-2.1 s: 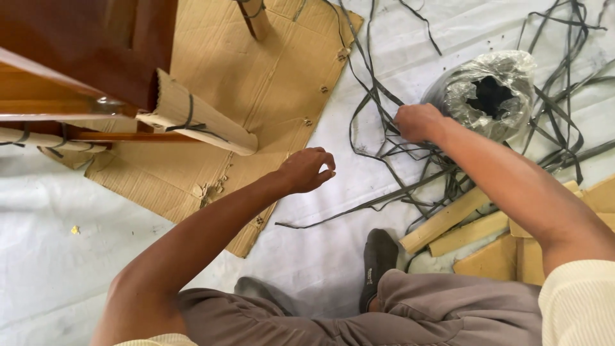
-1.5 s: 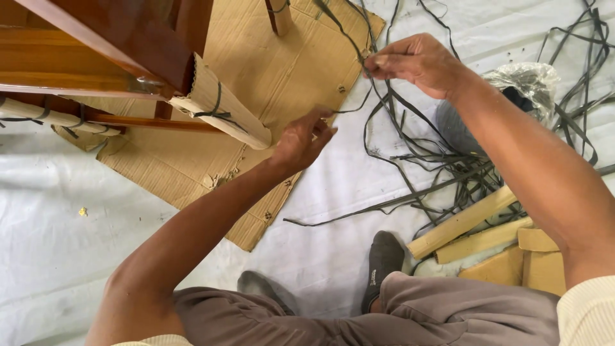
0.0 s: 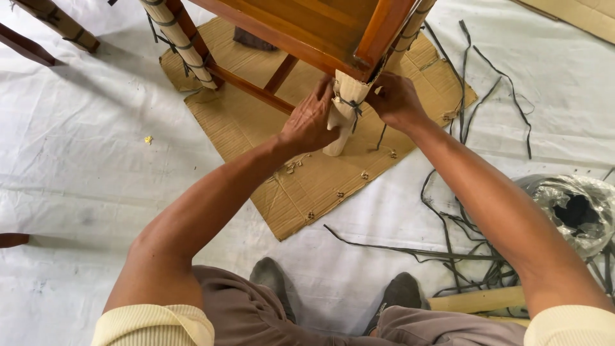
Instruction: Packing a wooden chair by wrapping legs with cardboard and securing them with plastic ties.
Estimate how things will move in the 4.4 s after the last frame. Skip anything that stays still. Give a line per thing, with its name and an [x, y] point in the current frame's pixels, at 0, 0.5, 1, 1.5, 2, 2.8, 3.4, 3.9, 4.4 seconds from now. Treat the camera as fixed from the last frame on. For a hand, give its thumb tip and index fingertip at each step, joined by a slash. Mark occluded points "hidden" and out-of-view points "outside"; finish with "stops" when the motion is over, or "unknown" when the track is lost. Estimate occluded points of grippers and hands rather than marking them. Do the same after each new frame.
black plastic tie: [381, 130] [366, 93] [362, 91] [367, 105] [365, 110] [351, 135] [347, 139] stops
left hand: [342, 133]/[331, 75] [330, 105]/[339, 89] [321, 98]/[326, 90] [311, 120]/[312, 120] [333, 150]/[326, 159] [350, 149]/[344, 156] [352, 149]/[348, 155] [354, 158]/[348, 162] [347, 162]/[345, 158]
right hand: [364, 93]/[367, 92] [359, 93]/[354, 86] [365, 95]/[364, 92] [386, 125]/[385, 129] [379, 139]/[379, 144] [363, 154]/[365, 162] [349, 170]/[345, 171] [354, 143]/[352, 141] [347, 144]/[350, 141]

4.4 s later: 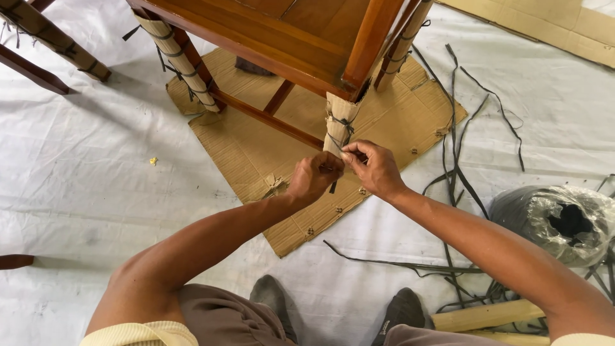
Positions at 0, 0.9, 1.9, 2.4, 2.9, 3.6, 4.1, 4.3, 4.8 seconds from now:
left hand: [342, 173]/[340, 169] [324, 149]/[333, 139] [337, 152]/[334, 145] [338, 161]/[325, 147] [341, 161]/[335, 160] [329, 154]/[332, 151] [323, 149]/[319, 149] [323, 151]/[320, 152] [319, 147]/[325, 142]
right hand: [341, 155]/[344, 153] [344, 153]/[346, 149] [346, 154]/[342, 148] [346, 157]/[343, 152] [352, 160]/[346, 151] [362, 139]/[363, 136] [359, 143]/[362, 140] stops

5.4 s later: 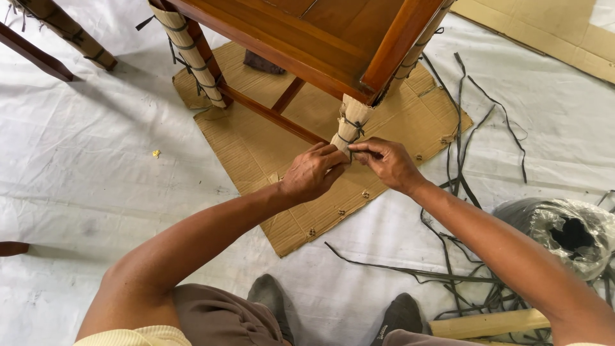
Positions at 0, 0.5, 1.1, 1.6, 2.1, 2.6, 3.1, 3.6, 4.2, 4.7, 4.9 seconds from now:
left hand: [345, 170]/[344, 167] [339, 141]/[347, 137] [344, 143]/[352, 138] [343, 145]/[350, 136] [344, 146]/[350, 140] [338, 143]/[349, 138] [346, 149]/[342, 141] [344, 150]/[345, 142] [344, 145]/[342, 142] [339, 139]/[337, 140] [339, 139]/[337, 139]

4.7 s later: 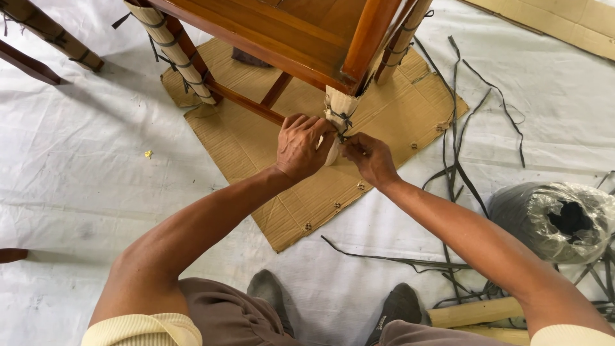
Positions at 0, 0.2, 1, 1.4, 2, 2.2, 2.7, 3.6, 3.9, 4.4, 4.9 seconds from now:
black plastic tie: [501, 94] [501, 94] [501, 94] [501, 94] [501, 94] [506, 116] [464, 114] [354, 155] [345, 155] [307, 146] [249, 108]
left hand: [331, 133]/[330, 134] [331, 133]/[330, 133] [359, 165]/[356, 161] [380, 187]/[382, 173] [371, 208]/[382, 178] [371, 210]/[383, 181] [380, 191]/[385, 170] [347, 158]/[349, 169] [340, 158]/[341, 167] [274, 126]/[278, 135] [235, 81]/[239, 89]
right hand: [343, 149]/[344, 149] [342, 146]/[346, 151] [362, 165]/[365, 168] [424, 165]/[425, 164] [493, 164]/[509, 165] [492, 168]/[504, 168] [435, 157]/[439, 149] [361, 163]/[372, 153] [355, 164]/[354, 175] [394, 210]/[405, 220] [420, 204]/[422, 206]

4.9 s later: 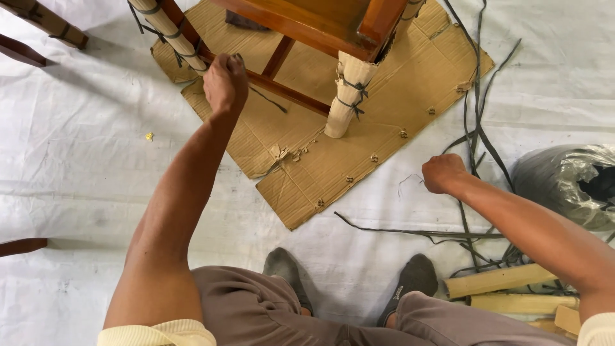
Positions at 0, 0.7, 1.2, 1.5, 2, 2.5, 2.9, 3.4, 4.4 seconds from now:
black plastic tie: [250, 87] [331, 90] [330, 98] [330, 100] [364, 113] [340, 134] [339, 139] stops
left hand: [231, 59]/[237, 68] [329, 88]/[335, 87] [327, 95]/[332, 94] [326, 99]/[333, 99] [315, 117]/[316, 123] [336, 139]/[334, 142] [341, 143]/[339, 143] [343, 148]/[346, 144] [335, 149]/[338, 144]
right hand: [438, 179]/[439, 181] [363, 97]/[365, 96] [356, 100]/[354, 96] [354, 101]/[357, 90] [370, 113]/[374, 116] [348, 153]/[349, 156] [336, 166]/[335, 167] [350, 138]/[346, 136] [342, 142]/[344, 139]

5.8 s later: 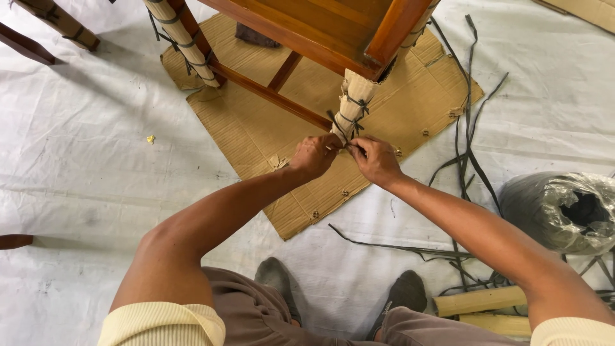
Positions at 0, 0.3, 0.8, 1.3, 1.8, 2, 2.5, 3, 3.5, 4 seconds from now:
left hand: [337, 149]/[342, 144] [338, 148]/[340, 144] [335, 148]/[343, 134] [339, 152]/[335, 149] [332, 144]/[331, 144] [331, 141]/[329, 142] [335, 135]/[335, 138] [330, 122]/[330, 122] [333, 115]/[333, 122] [331, 115]/[334, 120]
right hand: [350, 148]/[351, 146] [347, 146]/[347, 141] [349, 151]/[347, 148] [351, 152]/[352, 147] [359, 141]/[363, 139] [361, 138]/[364, 137] [353, 142]/[352, 141] [355, 136]/[352, 126] [357, 135]/[352, 126] [358, 132]/[354, 135]

